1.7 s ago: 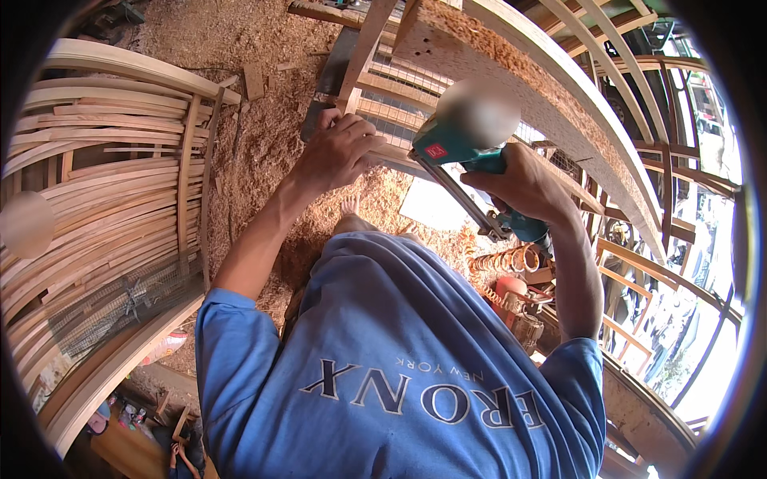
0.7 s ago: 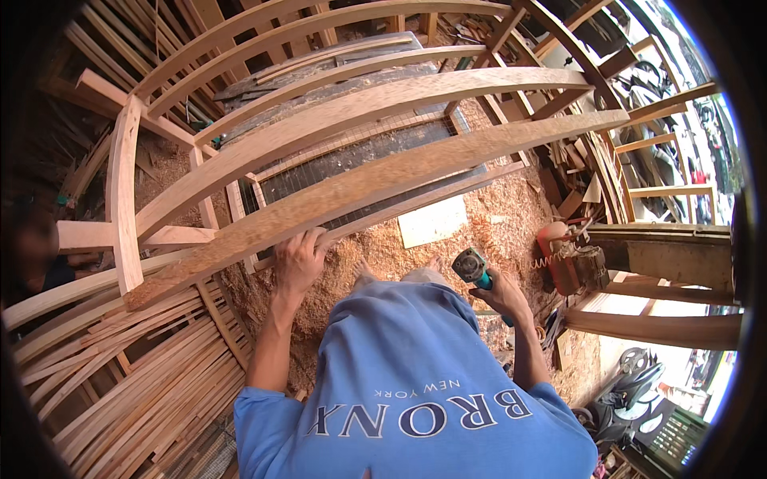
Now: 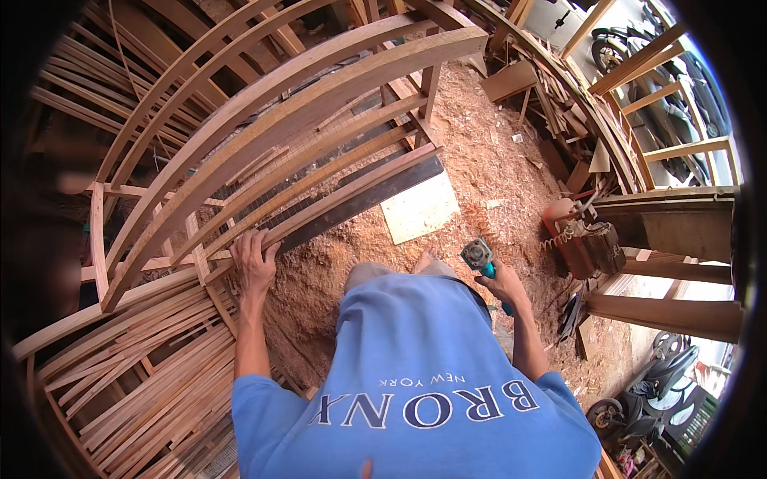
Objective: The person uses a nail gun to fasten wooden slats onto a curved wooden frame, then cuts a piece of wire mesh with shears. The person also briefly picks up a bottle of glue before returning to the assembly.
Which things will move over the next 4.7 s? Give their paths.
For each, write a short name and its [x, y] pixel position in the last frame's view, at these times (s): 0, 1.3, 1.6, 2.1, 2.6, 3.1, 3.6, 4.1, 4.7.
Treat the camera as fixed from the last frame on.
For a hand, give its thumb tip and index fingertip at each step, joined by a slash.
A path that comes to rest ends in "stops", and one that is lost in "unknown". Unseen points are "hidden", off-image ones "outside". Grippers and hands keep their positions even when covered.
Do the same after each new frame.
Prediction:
teal pneumatic nail gun: [482, 261] [495, 260] [494, 262] [493, 262] [497, 244] [527, 205] [554, 185] [564, 170] [556, 160]
left hand: [276, 241]/[265, 229] [298, 158]/[289, 151] [292, 159]/[286, 154] [288, 168]/[284, 161] [281, 162]/[275, 158] [277, 168]/[269, 164] [295, 194]/[278, 200] [357, 168]/[328, 163] [388, 153]/[367, 154]
right hand: [477, 279]/[489, 268] [494, 279]/[502, 268] [492, 279]/[500, 265] [492, 282]/[502, 268] [494, 259]/[505, 251] [520, 217]/[528, 215] [553, 195]/[557, 194] [565, 179]/[566, 180] [557, 173]/[559, 174]

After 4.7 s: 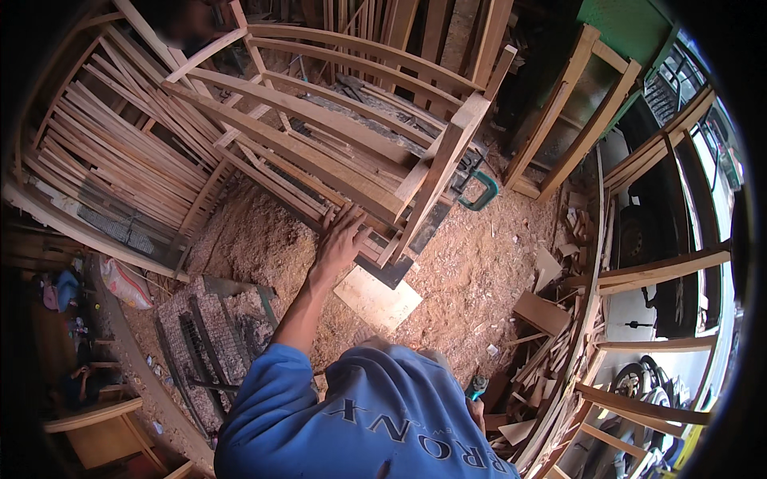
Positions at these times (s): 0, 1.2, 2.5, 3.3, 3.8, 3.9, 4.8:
teal pneumatic nail gun: [477, 388] [531, 199] [422, 146] stops
sheet of wire mesh: hidden hidden [268, 360] [273, 367] [246, 370] [247, 369] [218, 282]
left hand: [368, 232]/[361, 217] [396, 347]/[390, 346] [364, 384]/[360, 383] [197, 361]/[198, 360] [198, 369]/[197, 370] [199, 365]/[199, 368] [221, 302]/[216, 305]
right hand: [465, 395]/[466, 398] [521, 231]/[525, 213] [488, 148]/[489, 140] [414, 341]/[410, 337] [221, 341]/[211, 317] [222, 348]/[211, 320] [220, 284]/[219, 287]

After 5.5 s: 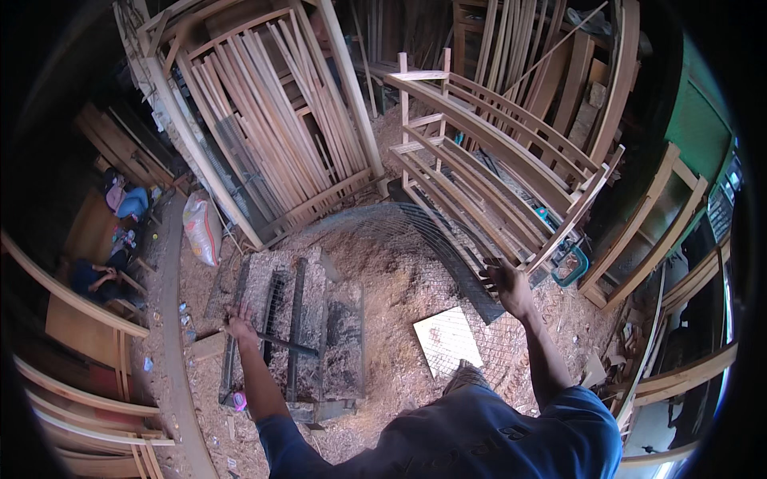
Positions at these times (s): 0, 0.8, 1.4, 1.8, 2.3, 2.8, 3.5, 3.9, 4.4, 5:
sheet of wire mesh: [372, 245] [391, 276] [379, 275] [366, 251] [346, 173] [321, 129] [336, 136] [433, 96] [502, 124] [482, 108]
left hand: [227, 307]/[228, 306] [310, 323]/[300, 315] [338, 282]/[313, 280] [282, 229]/[275, 221] [210, 145]/[201, 130] [173, 146]/[180, 125] [201, 141]/[196, 136] [248, 73]/[240, 62] [417, 75]/[407, 61] [409, 66]/[395, 50]
right hand: [494, 271]/[491, 260] [496, 318]/[490, 304] [418, 333]/[414, 316] [438, 305]/[431, 277] [431, 259]/[427, 242] [407, 180]/[404, 160] [377, 170]/[382, 162] [435, 155]/[441, 148] [572, 217]/[574, 212] [590, 244]/[589, 243]

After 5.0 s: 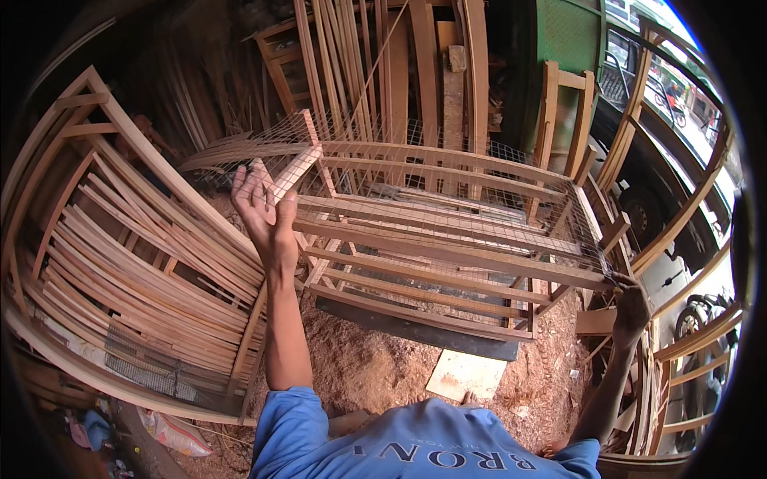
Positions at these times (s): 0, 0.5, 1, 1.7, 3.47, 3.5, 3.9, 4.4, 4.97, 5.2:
sheet of wire mesh: [425, 198] [430, 205] [420, 212] [446, 204] [417, 221] [417, 221] [418, 202] [429, 202] [474, 204] [481, 208]
left hand: [290, 196]/[245, 172] [314, 200]/[275, 193] [300, 209]/[252, 212] [267, 211]/[260, 196] [261, 223]/[256, 216] [261, 218]/[257, 212] [263, 209]/[262, 205] [265, 212]/[260, 196] [260, 209]/[266, 202] [258, 210]/[264, 203]
right hand: [618, 292]/[617, 292] [618, 291]/[616, 290] [618, 289]/[621, 286] [617, 288]/[617, 277] [639, 311]/[640, 301] [641, 305]/[641, 294] [637, 263]/[637, 254] [624, 269]/[625, 259] [602, 270]/[595, 257] [601, 276]/[591, 262]

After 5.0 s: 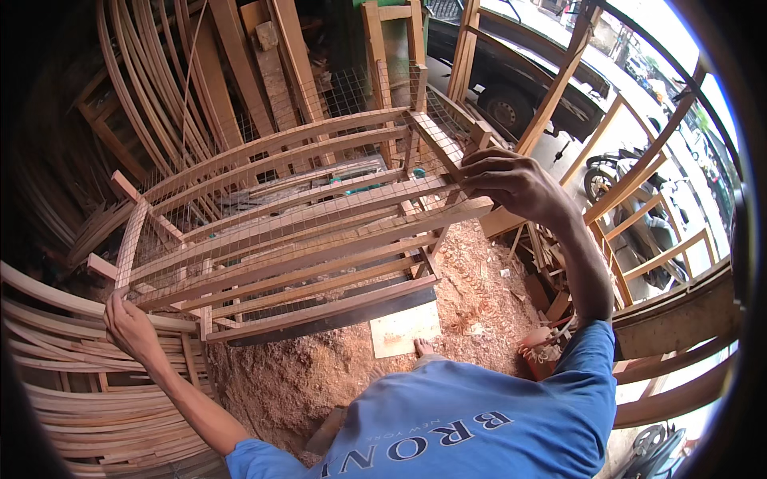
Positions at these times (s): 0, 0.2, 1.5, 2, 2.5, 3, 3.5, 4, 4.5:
sheet of wire mesh: [294, 192] [305, 190] [264, 92] [338, 106] [652, 244] [576, 382] [585, 373] [596, 325] [582, 283]
left hand: [120, 300]/[122, 288] [120, 302]/[122, 290] [95, 276]/[98, 269] [86, 124]/[105, 104] [561, 143]/[552, 127] [593, 331]/[599, 328] [594, 340]/[590, 342] [592, 294]/[590, 294] [582, 265]/[579, 266]
right hand: [475, 192]/[461, 182] [477, 198]/[458, 190] [473, 67]/[471, 53] [671, 129]/[670, 109] [720, 321]/[719, 316] [623, 337]/[616, 337] [555, 407]/[568, 417] [607, 363]/[608, 359] [619, 298]/[623, 289]

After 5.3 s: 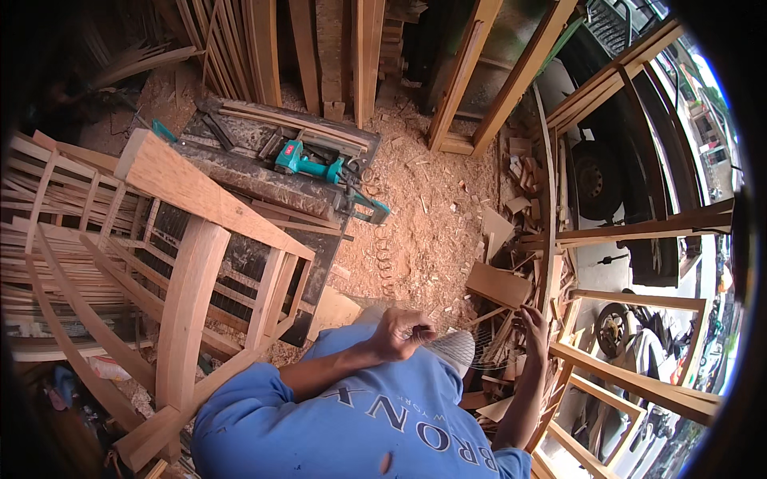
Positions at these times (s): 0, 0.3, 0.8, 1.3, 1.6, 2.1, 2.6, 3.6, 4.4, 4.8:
teal pneumatic nail gun: [304, 162] [304, 162] [297, 162] [299, 165] [306, 159] [275, 134] [270, 144] stops
sheet of wire mesh: [467, 345] [422, 255] [379, 244] [395, 243] [396, 242] [406, 284] [428, 305] [519, 384] [489, 375] [523, 351]
black metal shears: [351, 186] [351, 186] [351, 186] [351, 186] [351, 186] [351, 186] [351, 186] [320, 179] [413, 96] [454, 321]
left hand: [436, 333]/[429, 333] [397, 308]/[395, 309] [434, 295]/[436, 295] [439, 269]/[443, 272] [443, 271]/[445, 273] [454, 291]/[455, 294] [451, 351]/[448, 353] [617, 432]/[603, 437] [474, 449]/[475, 439] [506, 397]/[502, 394]
right hand: [524, 309]/[520, 305] [437, 186]/[434, 181] [313, 195]/[305, 169] [318, 191]/[309, 170] [329, 183]/[320, 159] [303, 141]/[287, 129] [301, 156]/[291, 144] [334, 190]/[328, 174] [388, 120]/[380, 119] [425, 310]/[424, 335]

